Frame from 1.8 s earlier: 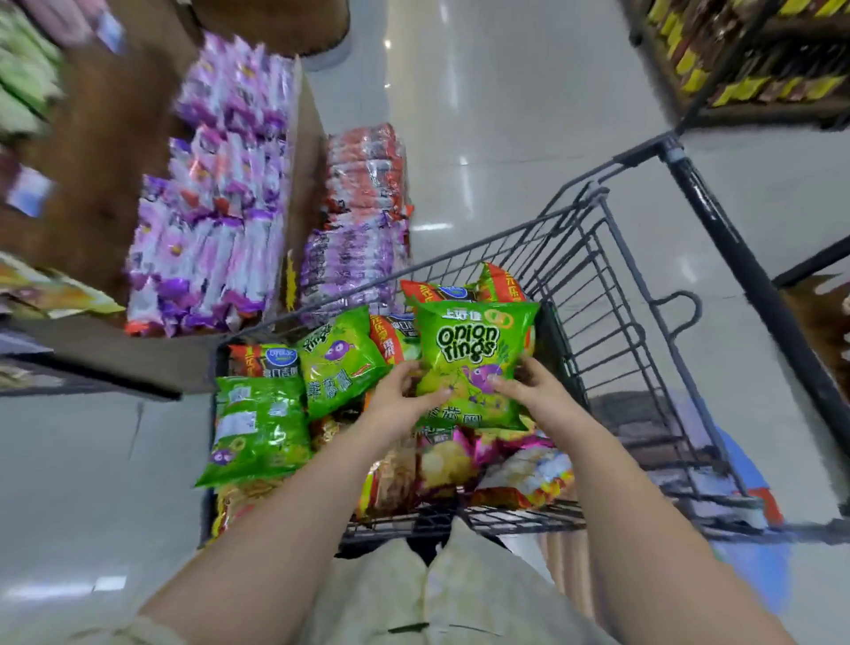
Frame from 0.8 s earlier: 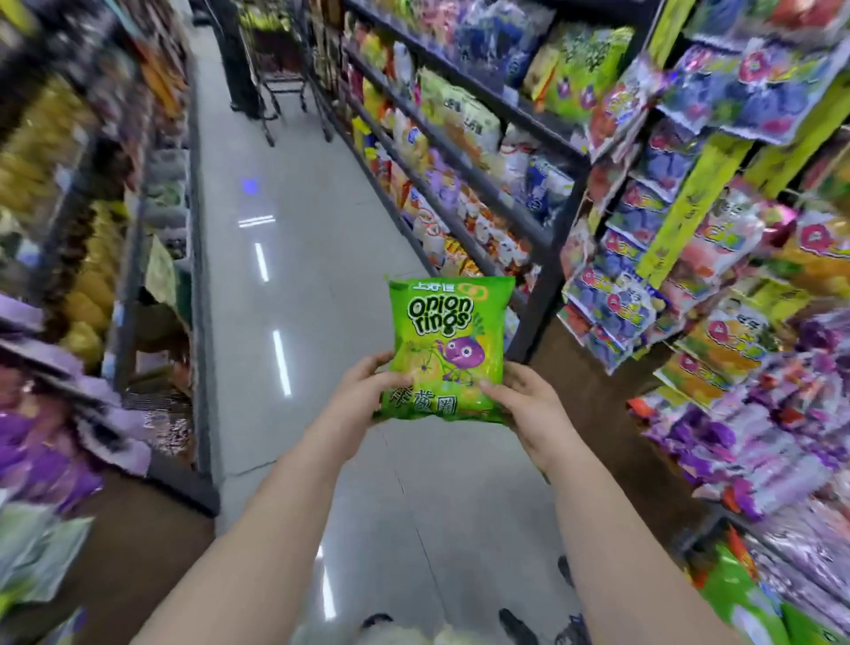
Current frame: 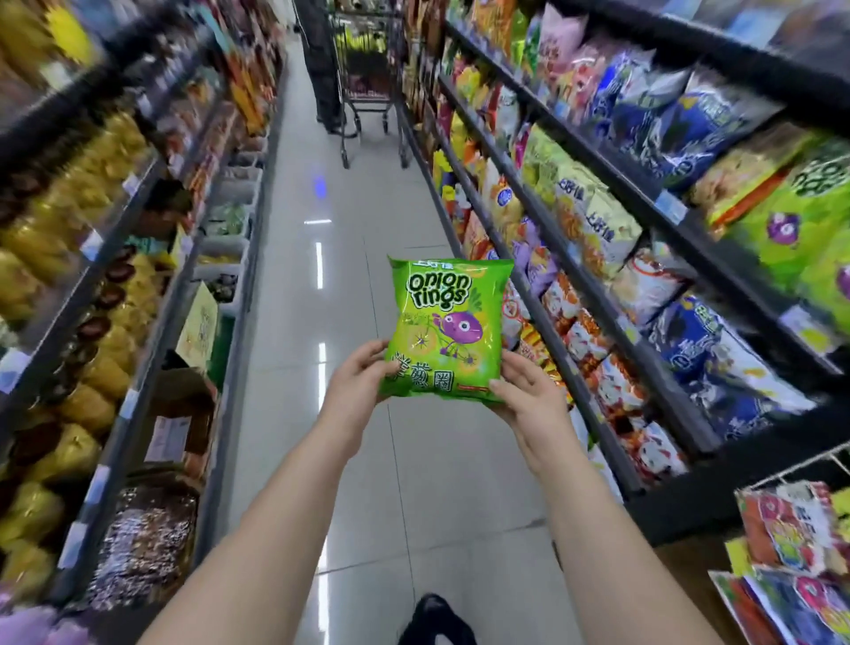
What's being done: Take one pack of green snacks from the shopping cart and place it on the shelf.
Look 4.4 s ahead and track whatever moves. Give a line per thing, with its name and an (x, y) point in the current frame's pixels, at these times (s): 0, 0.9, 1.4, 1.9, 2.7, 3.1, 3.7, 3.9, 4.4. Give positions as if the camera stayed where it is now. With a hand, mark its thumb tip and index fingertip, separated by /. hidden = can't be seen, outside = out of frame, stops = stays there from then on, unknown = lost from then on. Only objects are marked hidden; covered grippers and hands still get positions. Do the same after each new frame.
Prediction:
green onion rings bag: (446, 328) outside outside outside outside outside outside hidden hidden
left hand: (395, 368)/(398, 343) outside outside outside outside outside outside outside (664, 199)/(722, 213)
right hand: (487, 385)/(495, 357) outside outside outside outside outside outside outside (573, 215)/(638, 200)

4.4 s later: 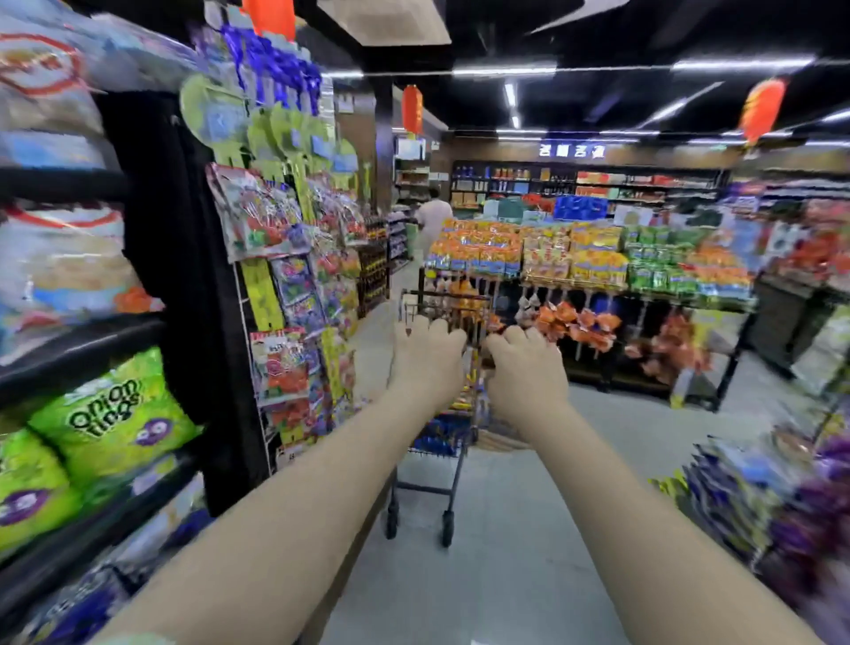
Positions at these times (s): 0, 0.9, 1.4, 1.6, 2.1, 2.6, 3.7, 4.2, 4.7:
green onion rings bag: hidden (430, 386) (430, 386) (430, 386) (430, 386) (435, 385) (470, 400) (504, 483) (518, 636)
left hand: (453, 356)/(450, 343) (488, 375)/(490, 370) (462, 368)/(460, 365) (447, 377)/(444, 375) (424, 378)/(421, 382) (432, 380)/(421, 385) (475, 405)/(471, 403) (533, 473)/(519, 501) (566, 598)/outside
right hand: (494, 362)/(489, 341) (507, 385)/(507, 375) (487, 362)/(482, 357) (473, 363)/(467, 360) (442, 366)/(437, 365) (440, 376)/(434, 378) (460, 382)/(455, 377) (467, 460)/(455, 461) (507, 582)/(484, 622)

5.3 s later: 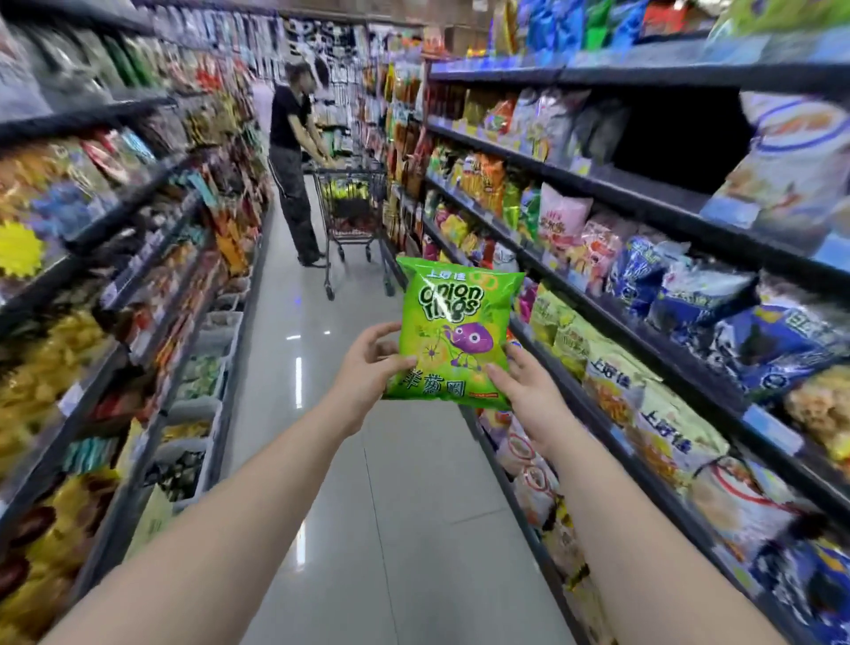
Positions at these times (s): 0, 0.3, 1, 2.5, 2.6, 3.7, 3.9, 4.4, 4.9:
green onion rings bag: (456, 330) (477, 192) (625, 13) outside outside hidden hidden hidden hidden
left hand: (421, 366)/(408, 330) (441, 217)/(435, 193) (595, 43)/(596, 23) (698, 28)/outside (699, 24)/outside outside unknown
right hand: (487, 368)/(494, 344) (501, 218)/(516, 201) (644, 25)/outside (724, 27)/outside (719, 28)/outside outside unknown

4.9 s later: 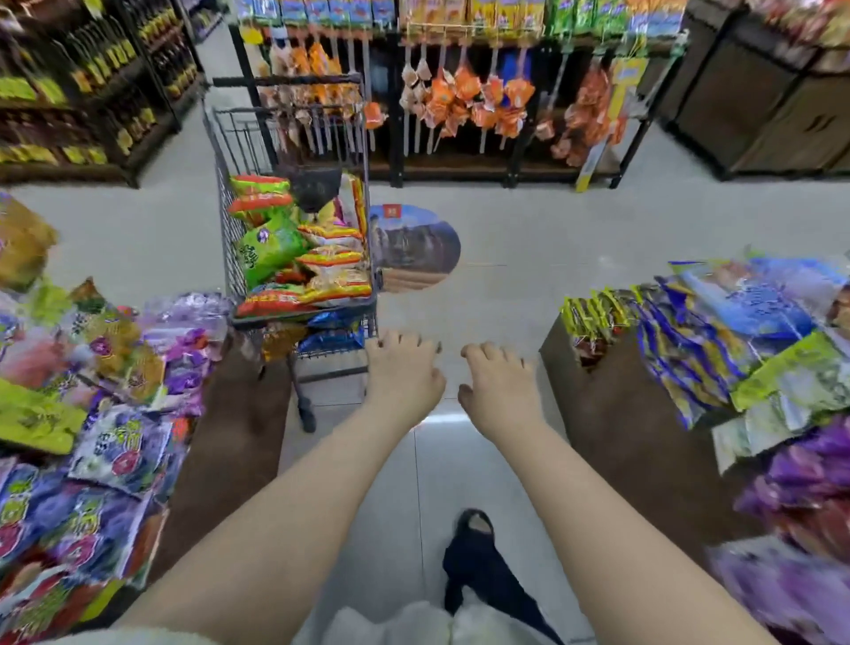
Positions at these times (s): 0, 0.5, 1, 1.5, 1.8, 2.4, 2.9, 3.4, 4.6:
green onion rings bag: (270, 249) (270, 249) (270, 249) (269, 247) (273, 256) (259, 269) (314, 372) outside hidden
left hand: (435, 365)/(434, 345) (372, 240)/(367, 235) (283, 224)/(279, 222) (270, 244)/(265, 256) (268, 241)/(273, 267) (266, 243)/(261, 272) (357, 323)/(349, 369) outside unknown
right hand: (464, 380)/(467, 351) (407, 236)/(402, 220) (312, 204)/(304, 195) (285, 216)/(275, 211) (272, 219)/(270, 223) (274, 223)/(252, 234) (328, 316)/(301, 318) (456, 617)/outside unknown

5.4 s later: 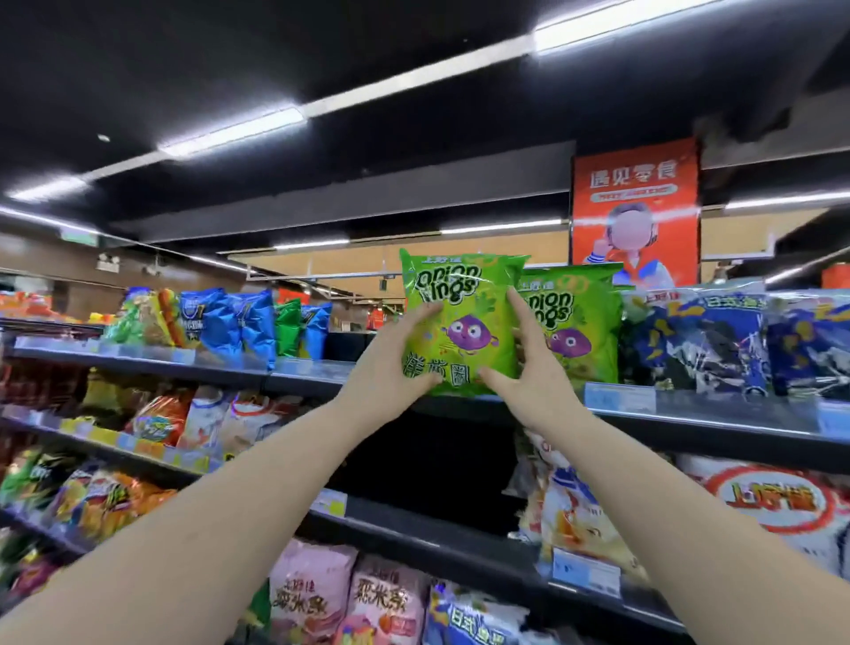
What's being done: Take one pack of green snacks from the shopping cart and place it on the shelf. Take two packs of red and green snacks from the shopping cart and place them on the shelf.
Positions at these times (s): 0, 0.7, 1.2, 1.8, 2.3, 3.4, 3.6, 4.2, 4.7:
green onion rings bag: (461, 322) (425, 314) (433, 321) (430, 328) (441, 332) (446, 330) (446, 330) hidden hidden
left hand: (441, 378)/(440, 301) (427, 356)/(424, 295) (431, 352)/(432, 304) (424, 342)/(430, 310) (443, 355)/(451, 314) (729, 430)/(740, 382) (704, 414)/(712, 366) outside unknown
right hand: (476, 370)/(507, 289) (449, 349)/(456, 283) (461, 361)/(468, 296) (458, 350)/(467, 302) (462, 365)/(464, 317) (832, 478)/(826, 400) (803, 444)/(790, 376) outside unknown

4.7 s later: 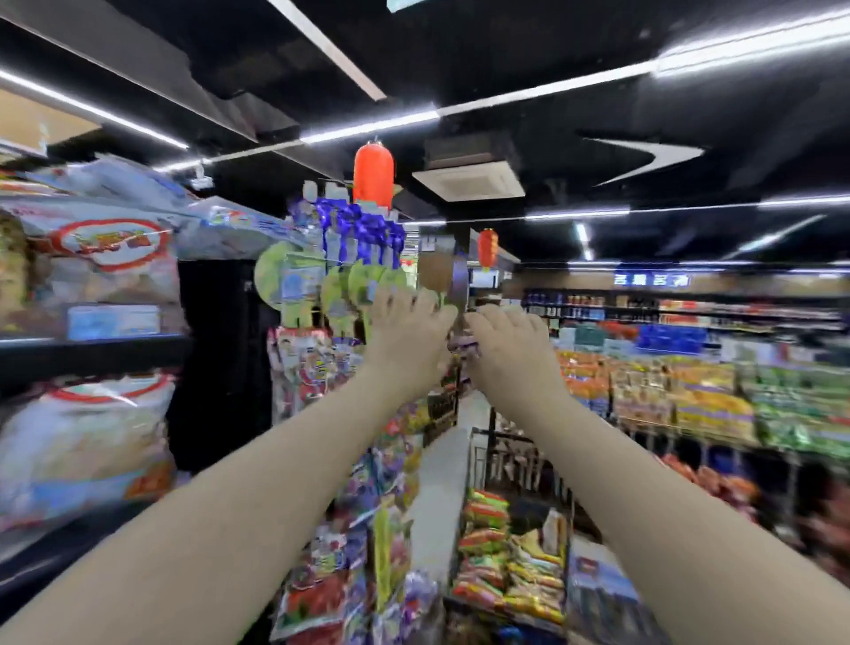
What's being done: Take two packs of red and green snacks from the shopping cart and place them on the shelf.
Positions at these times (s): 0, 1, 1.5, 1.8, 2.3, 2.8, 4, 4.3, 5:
red and green cucumber chips bag: (485, 515) (485, 515) (485, 515) (485, 515) (485, 515) (486, 512) (504, 532) (527, 567) outside
left hand: (433, 360)/(435, 326) (620, 509)/(618, 502) (596, 536)/(592, 529) (564, 518)/(559, 515) (518, 503)/(511, 502) (497, 499)/(484, 510) (523, 507)/(512, 539) (554, 538)/(543, 569) outside
right hand: (475, 367)/(474, 332) (642, 525)/(643, 515) (625, 537)/(620, 527) (587, 519)/(580, 512) (536, 494)/(528, 491) (504, 498)/(495, 497) (512, 511)/(502, 512) (541, 534)/(522, 550) outside

